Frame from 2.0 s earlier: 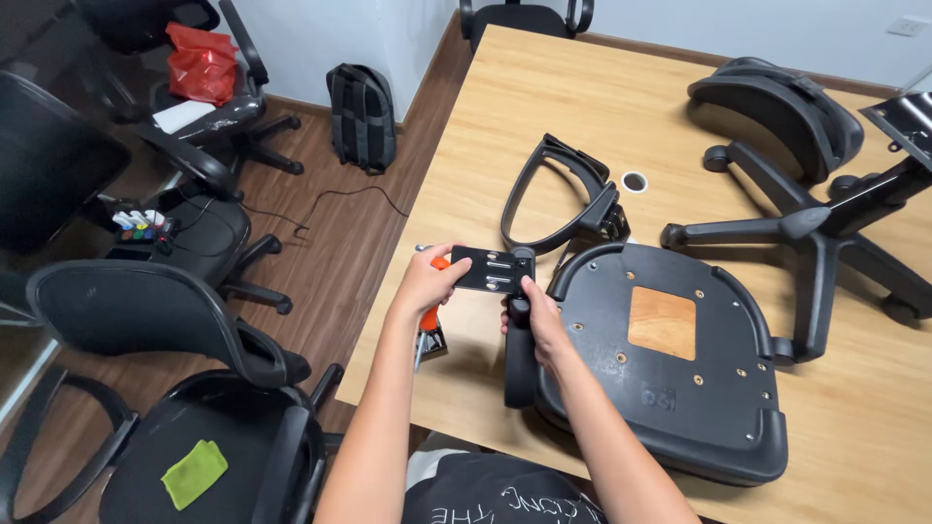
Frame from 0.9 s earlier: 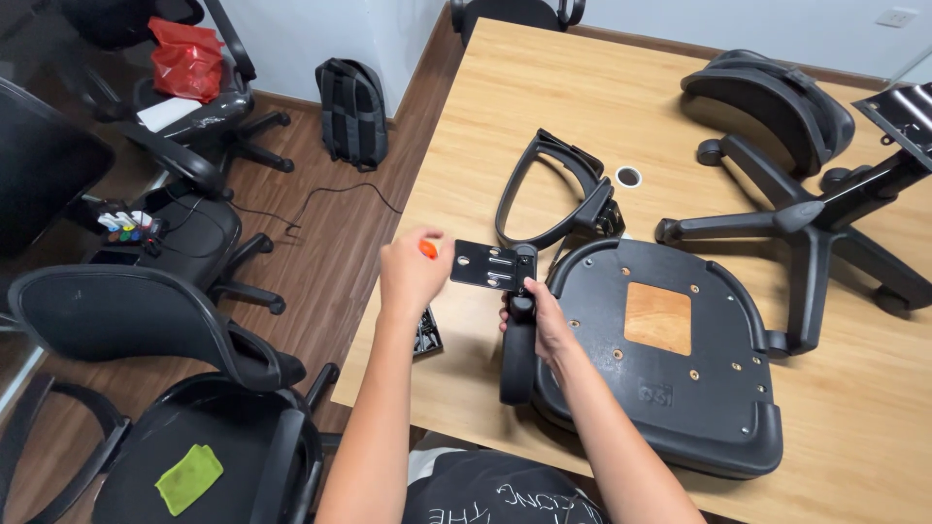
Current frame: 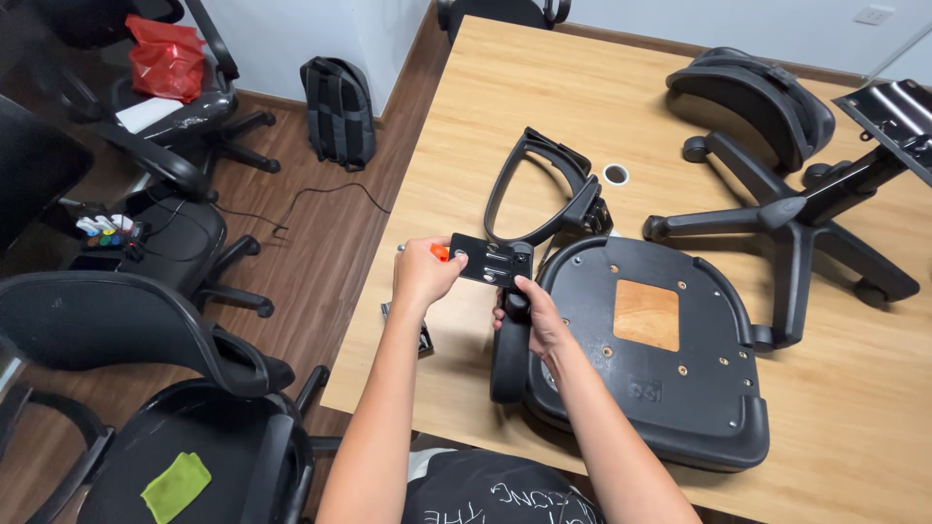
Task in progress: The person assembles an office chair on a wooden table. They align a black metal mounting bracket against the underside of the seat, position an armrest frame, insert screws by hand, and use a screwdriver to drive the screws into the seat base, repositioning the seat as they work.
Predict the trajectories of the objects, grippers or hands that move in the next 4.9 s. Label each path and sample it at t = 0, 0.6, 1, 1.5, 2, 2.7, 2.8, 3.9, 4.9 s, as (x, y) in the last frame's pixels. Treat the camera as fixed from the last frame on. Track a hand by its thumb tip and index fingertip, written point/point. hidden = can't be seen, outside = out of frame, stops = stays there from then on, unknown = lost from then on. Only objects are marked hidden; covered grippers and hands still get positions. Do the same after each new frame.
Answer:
orange and blue screwdriver: (435, 259) (433, 259) (439, 262) (451, 249) (470, 250) (475, 248) (479, 249) (492, 246) (518, 239)
left hand: (463, 256)/(454, 243) (461, 258)/(444, 241) (464, 212)/(457, 219) (442, 185)/(435, 213) (469, 191)/(460, 216) (478, 186)/(468, 213) (485, 185)/(473, 211) (505, 185)/(490, 208) (547, 238)/(533, 194)

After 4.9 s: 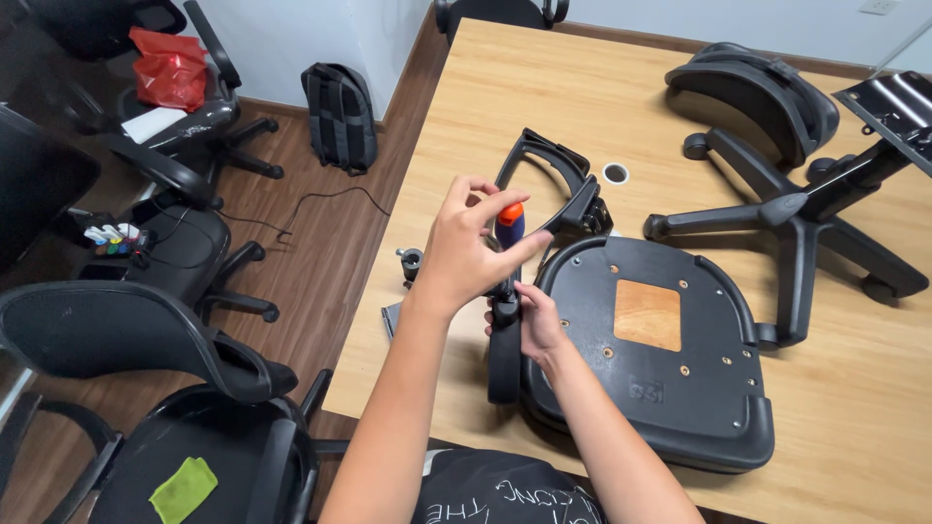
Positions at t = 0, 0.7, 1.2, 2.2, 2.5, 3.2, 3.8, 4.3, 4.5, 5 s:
orange and blue screwdriver: (511, 239) (511, 236) (517, 240) (408, 245) (399, 250) (488, 264) (472, 268) (467, 266) (484, 263) (480, 249)
black loop armrest with metal bracket: (502, 313) (501, 313) (499, 313) (493, 282) (550, 262) (642, 300) (628, 307) (626, 314) (605, 306) (624, 315)
left hand: (540, 237)/(526, 193) (514, 233)/(525, 178) (525, 242)/(531, 201) (393, 234)/(369, 212) (364, 238)/(363, 238) (467, 260)/(465, 244) (431, 224)/(427, 245) (422, 221)/(429, 238) (439, 220)/(439, 242) (428, 204)/(447, 215)
right hand: (519, 281)/(491, 291) (513, 279)/(492, 291) (510, 287)/(493, 293) (486, 250)/(473, 250) (502, 236)/(504, 232) (583, 273)/(588, 272) (573, 272)/(576, 269) (564, 279)/(574, 278) (571, 276)/(557, 282) (570, 276)/(575, 278)

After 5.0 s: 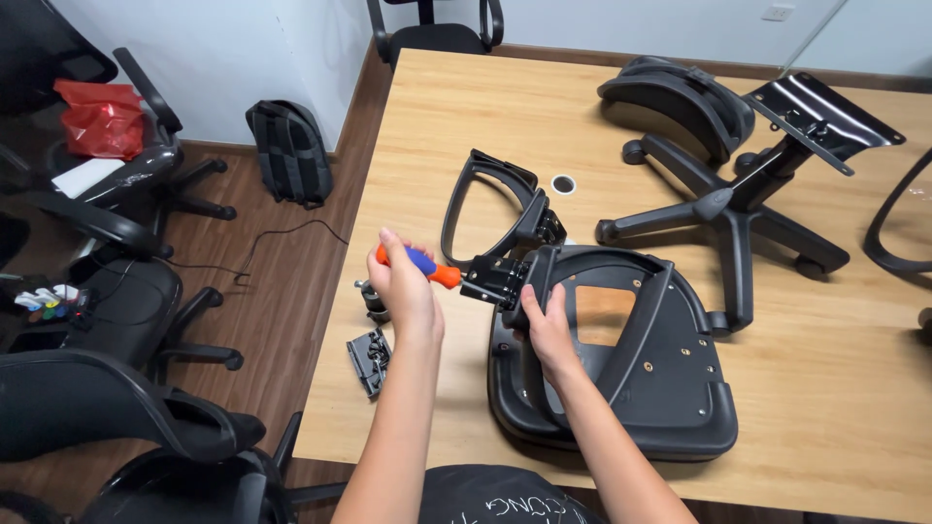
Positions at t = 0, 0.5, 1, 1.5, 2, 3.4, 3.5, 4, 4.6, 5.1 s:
orange and blue screwdriver: (435, 269) (445, 261) (436, 275) (438, 258) (467, 278) (434, 274) (437, 277) (457, 263) (436, 277) (437, 258)
black loop armrest with metal bracket: (580, 317) (562, 311) (580, 310) (589, 302) (557, 302) (618, 295) (609, 297) (575, 301) (607, 297) (582, 299)
left hand: (379, 232)/(399, 240) (404, 207)/(413, 224) (379, 220)/(390, 250) (366, 214)/(394, 234) (435, 224)/(430, 270) (379, 236)/(393, 250) (387, 229)/(392, 252) (410, 203)/(429, 218) (395, 234)/(396, 258) (394, 213)/(400, 215)
right hand: (526, 286)/(531, 287) (528, 282)/(522, 287) (522, 284)/(527, 283) (532, 278)/(538, 278) (541, 277)/(524, 281) (533, 288)/(551, 286) (534, 288)/(547, 283) (547, 278)/(534, 280) (537, 285)/(547, 276) (542, 275)/(534, 274)

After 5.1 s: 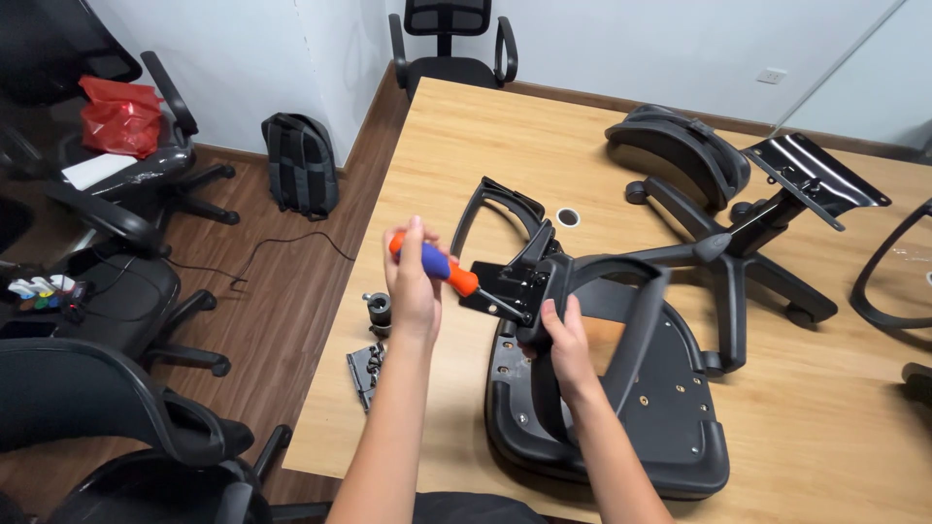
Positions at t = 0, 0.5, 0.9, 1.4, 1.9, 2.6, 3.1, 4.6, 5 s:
orange and blue screwdriver: (450, 272) (436, 292) (452, 283) (431, 291) (456, 285) (452, 305) (434, 294) (463, 311) (471, 317)
black loop armrest with metal bracket: (585, 326) (612, 323) (571, 327) (609, 330) (564, 332) (573, 327) (599, 328) (610, 304) (615, 291)
left hand: (414, 224)/(418, 227) (388, 241)/(393, 265) (403, 221)/(417, 242) (383, 246)/(390, 261) (412, 217)/(430, 243) (403, 269)/(392, 300) (366, 255)/(397, 265) (453, 324)/(453, 311) (482, 339)/(455, 342)
right hand: (548, 298)/(540, 297) (539, 306)/(551, 302) (542, 304)/(528, 303) (528, 310)/(546, 310) (533, 307)/(520, 311) (541, 302)/(532, 308) (528, 310)/(544, 308) (552, 295)/(561, 286) (567, 282)/(564, 264)

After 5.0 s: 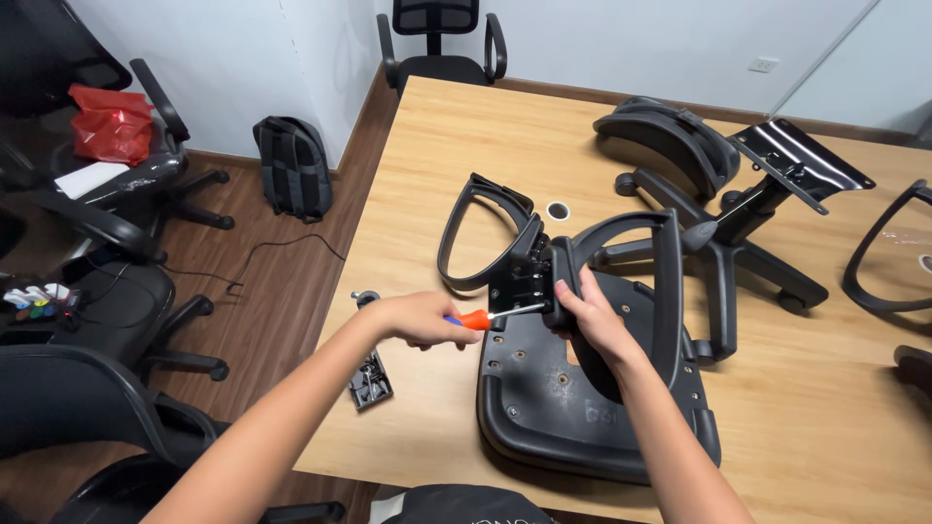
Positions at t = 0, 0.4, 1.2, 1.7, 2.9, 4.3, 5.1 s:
orange and blue screwdriver: (463, 320) (453, 327) (457, 312) (478, 297) (476, 293) (465, 287) (465, 298)
left hand: (475, 342)/(449, 346) (474, 348)/(446, 351) (476, 294)/(463, 319) (486, 311)/(473, 300) (474, 304)/(462, 284) (474, 268)/(454, 308) (481, 292)/(461, 320)
right hand: (557, 281)/(555, 263) (542, 287)/(540, 270) (549, 278)/(546, 259) (552, 266)/(549, 274) (554, 265)/(550, 271) (555, 254)/(549, 260) (549, 263)/(546, 254)

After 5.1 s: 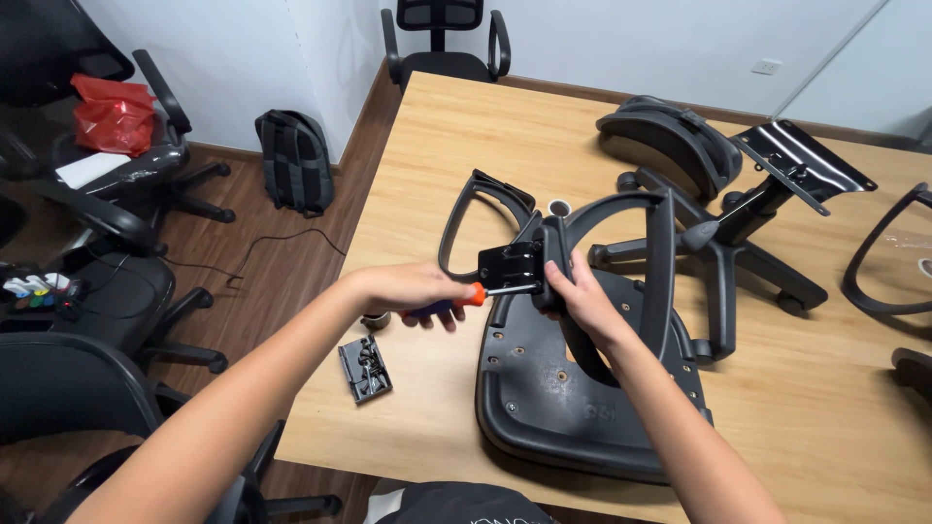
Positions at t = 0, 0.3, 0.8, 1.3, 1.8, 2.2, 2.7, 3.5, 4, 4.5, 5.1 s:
orange and blue screwdriver: (462, 297) (449, 302) (455, 304) (457, 299) (438, 312) (410, 343) (414, 366) (432, 358) (429, 333) (393, 342) (393, 342)
black loop armrest with metal bracket: (599, 274) (593, 257) (592, 261) (591, 265) (586, 278) (570, 288) (516, 295) (527, 330) (617, 360) (737, 385) (789, 402)
left hand: (478, 290)/(458, 319) (475, 318)/(434, 330) (462, 320)/(442, 315) (462, 314)/(447, 302) (449, 331)/(433, 327) (414, 342)/(414, 348) (416, 358)/(400, 367) (426, 349)/(408, 340) (445, 342)/(427, 325) (580, 333)/(569, 333) (645, 357)/(661, 343)
right hand: (547, 263)/(545, 254) (539, 263)/(543, 243) (538, 261)/(533, 244) (537, 259)/(535, 261) (546, 262)/(536, 269) (575, 250)/(552, 278) (491, 295)/(495, 287) (517, 307)/(521, 309) (612, 325)/(608, 335) (733, 341)/(712, 355) (807, 362)/(781, 381)

